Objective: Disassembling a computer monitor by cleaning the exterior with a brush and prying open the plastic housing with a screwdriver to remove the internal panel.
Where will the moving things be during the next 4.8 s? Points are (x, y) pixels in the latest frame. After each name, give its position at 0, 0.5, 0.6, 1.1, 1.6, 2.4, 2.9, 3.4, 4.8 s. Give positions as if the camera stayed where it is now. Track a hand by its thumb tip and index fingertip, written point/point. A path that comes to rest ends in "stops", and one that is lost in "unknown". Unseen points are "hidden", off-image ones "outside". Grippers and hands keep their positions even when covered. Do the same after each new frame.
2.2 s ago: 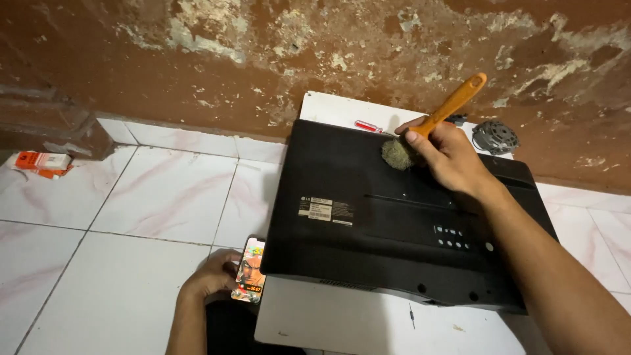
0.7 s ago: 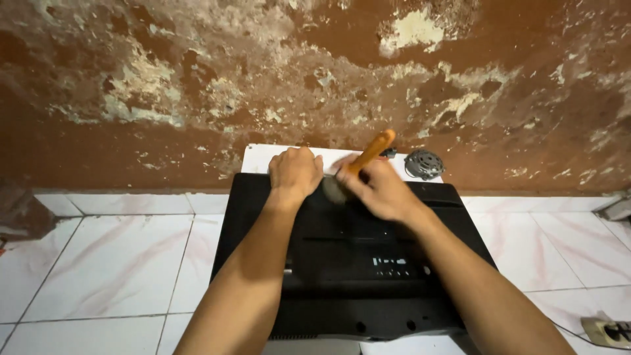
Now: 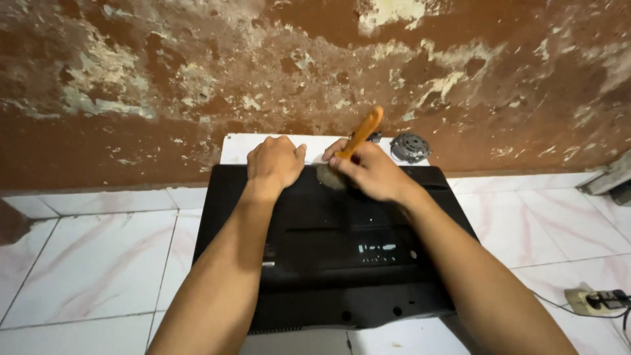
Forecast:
black LG monitor: (330, 245) (330, 245) (330, 245) (330, 245) (330, 245) (330, 245) (346, 248) (343, 255) (341, 254)
orange-handled brush: (350, 148) (375, 146) (376, 155) (413, 163) (391, 141) (346, 163) stops
left hand: (300, 149)/(290, 164) (304, 151)/(292, 167) (303, 150)/(293, 168) (302, 148)/(293, 165) (303, 146)/(292, 163) (313, 138)/(306, 156) (332, 331)/(336, 281) (333, 336)/(335, 291) (365, 314)/(357, 308)
right hand: (335, 165)/(329, 163) (368, 162)/(367, 164) (366, 182)/(358, 181) (406, 181)/(419, 183) (380, 156)/(387, 143) (363, 221)/(359, 211) (381, 334)/(381, 283) (380, 346)/(387, 324) (338, 352)/(350, 347)

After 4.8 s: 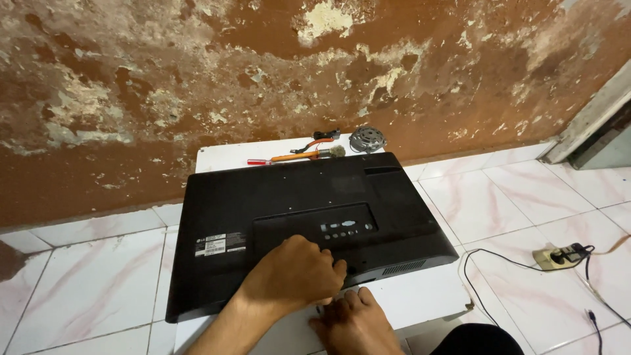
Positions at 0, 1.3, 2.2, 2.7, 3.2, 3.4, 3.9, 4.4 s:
left hand: (327, 278)/(318, 273) (328, 278)/(333, 269) (222, 321)/(166, 288) (216, 320)/(161, 288) (325, 298)/(304, 250) (330, 294)/(306, 252) (326, 289)/(306, 248) (334, 289)/(303, 248)
right hand: (315, 321)/(327, 316) (347, 314)/(345, 295) (428, 284)/(435, 237) (440, 265)/(439, 236) (430, 227)/(437, 241) (425, 225)/(430, 241) (424, 221)/(433, 233) (380, 144)/(384, 171)

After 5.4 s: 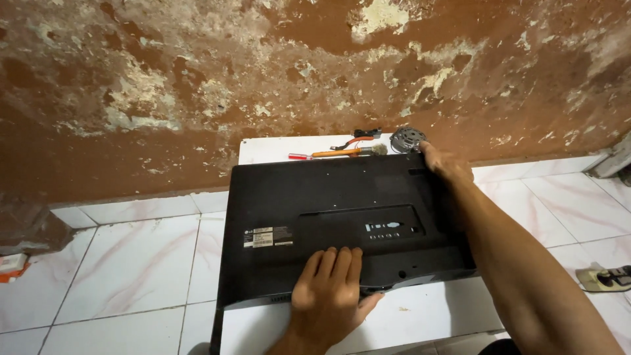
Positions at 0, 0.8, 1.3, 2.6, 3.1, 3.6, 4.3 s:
left hand: (377, 290)/(354, 251) (387, 297)/(363, 245) (376, 280)/(397, 242) (412, 277)/(409, 278) (352, 309)/(368, 260) (325, 303)/(315, 260) (382, 350)/(330, 299)
right hand: (423, 140)/(441, 161) (448, 286)/(451, 280) (395, 323)/(407, 290) (401, 312)/(404, 292) (396, 326)/(407, 294) (356, 331)/(356, 305) (345, 301)/(331, 251)

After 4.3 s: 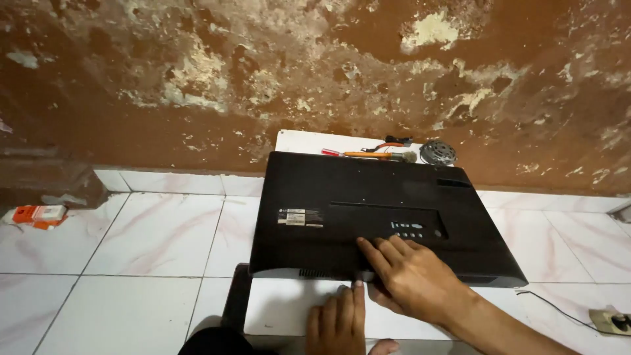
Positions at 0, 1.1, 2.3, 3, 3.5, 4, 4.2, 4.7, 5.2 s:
black LG monitor: (380, 219) (366, 221) (379, 219) (381, 224) stops
red-handled screwdriver: (338, 154) (338, 154) (289, 298) (375, 310) (383, 310) (376, 299) (371, 294) (369, 301) (367, 306)
left hand: (402, 340)/(358, 284) (285, 281)/(257, 251) (257, 288)/(253, 262) (292, 295)/(267, 246) (341, 296)/(343, 240) (338, 290)/(335, 242) (338, 291)/(336, 242) (336, 289)/(331, 247) (340, 289)/(336, 244)
right hand: (373, 288)/(366, 238) (370, 150)/(368, 148) (293, 317)/(289, 299) (382, 336)/(383, 319) (394, 331)/(388, 315) (389, 321)/(381, 296) (385, 315)/(376, 295) (383, 298)/(387, 303) (380, 335)/(378, 313)

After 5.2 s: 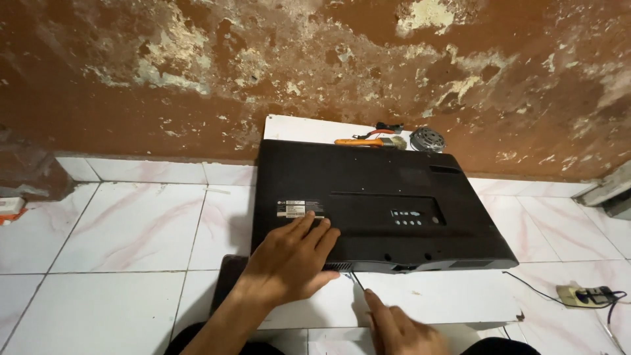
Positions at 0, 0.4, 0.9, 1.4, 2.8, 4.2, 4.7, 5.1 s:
black LG monitor: (375, 207) (375, 207) (375, 207) (375, 207) (375, 207) (413, 194) (431, 113) (433, 89)
red-handled screwdriver: (363, 289) (361, 290) (362, 287) (359, 278) hidden (630, 213) outside outside
left hand: (337, 274)/(332, 229) (337, 277)/(333, 230) (336, 277)/(331, 229) (334, 276)/(330, 231) (328, 277)/(331, 231) (275, 218)/(234, 177) (436, 49)/outside (495, 75)/(524, 23)
right hand: (377, 316)/(374, 295) (367, 318)/(368, 298) (375, 319)/(372, 285) (387, 302)/(360, 280) (379, 299)/(373, 290) (601, 217)/(590, 231) (624, 82)/(618, 134) outside

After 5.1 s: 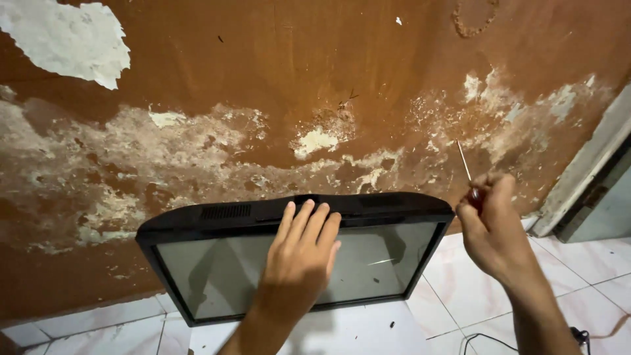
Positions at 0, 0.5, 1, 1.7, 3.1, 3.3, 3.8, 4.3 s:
black LG monitor: (296, 258) (291, 260) (287, 258) (281, 259) (287, 268) (289, 297) (295, 339) (281, 339)
red-handled screwdriver: (471, 185) (384, 158) (393, 163) (406, 173) (335, 189) (334, 202) (333, 229) (363, 261)
left hand: (334, 245)/(335, 214) (336, 234)/(332, 206) (325, 229)/(330, 210) (323, 228)/(329, 213) (323, 232)/(323, 208) (319, 232)/(318, 218) (335, 258)/(318, 256) (347, 307)/(343, 301)
right hand: (464, 204)/(474, 189) (381, 165)/(381, 152) (399, 148)/(396, 142) (433, 141)/(412, 168) (334, 206)/(324, 195) (328, 217)/(327, 213) (325, 248)/(330, 252) (362, 289)/(341, 258)

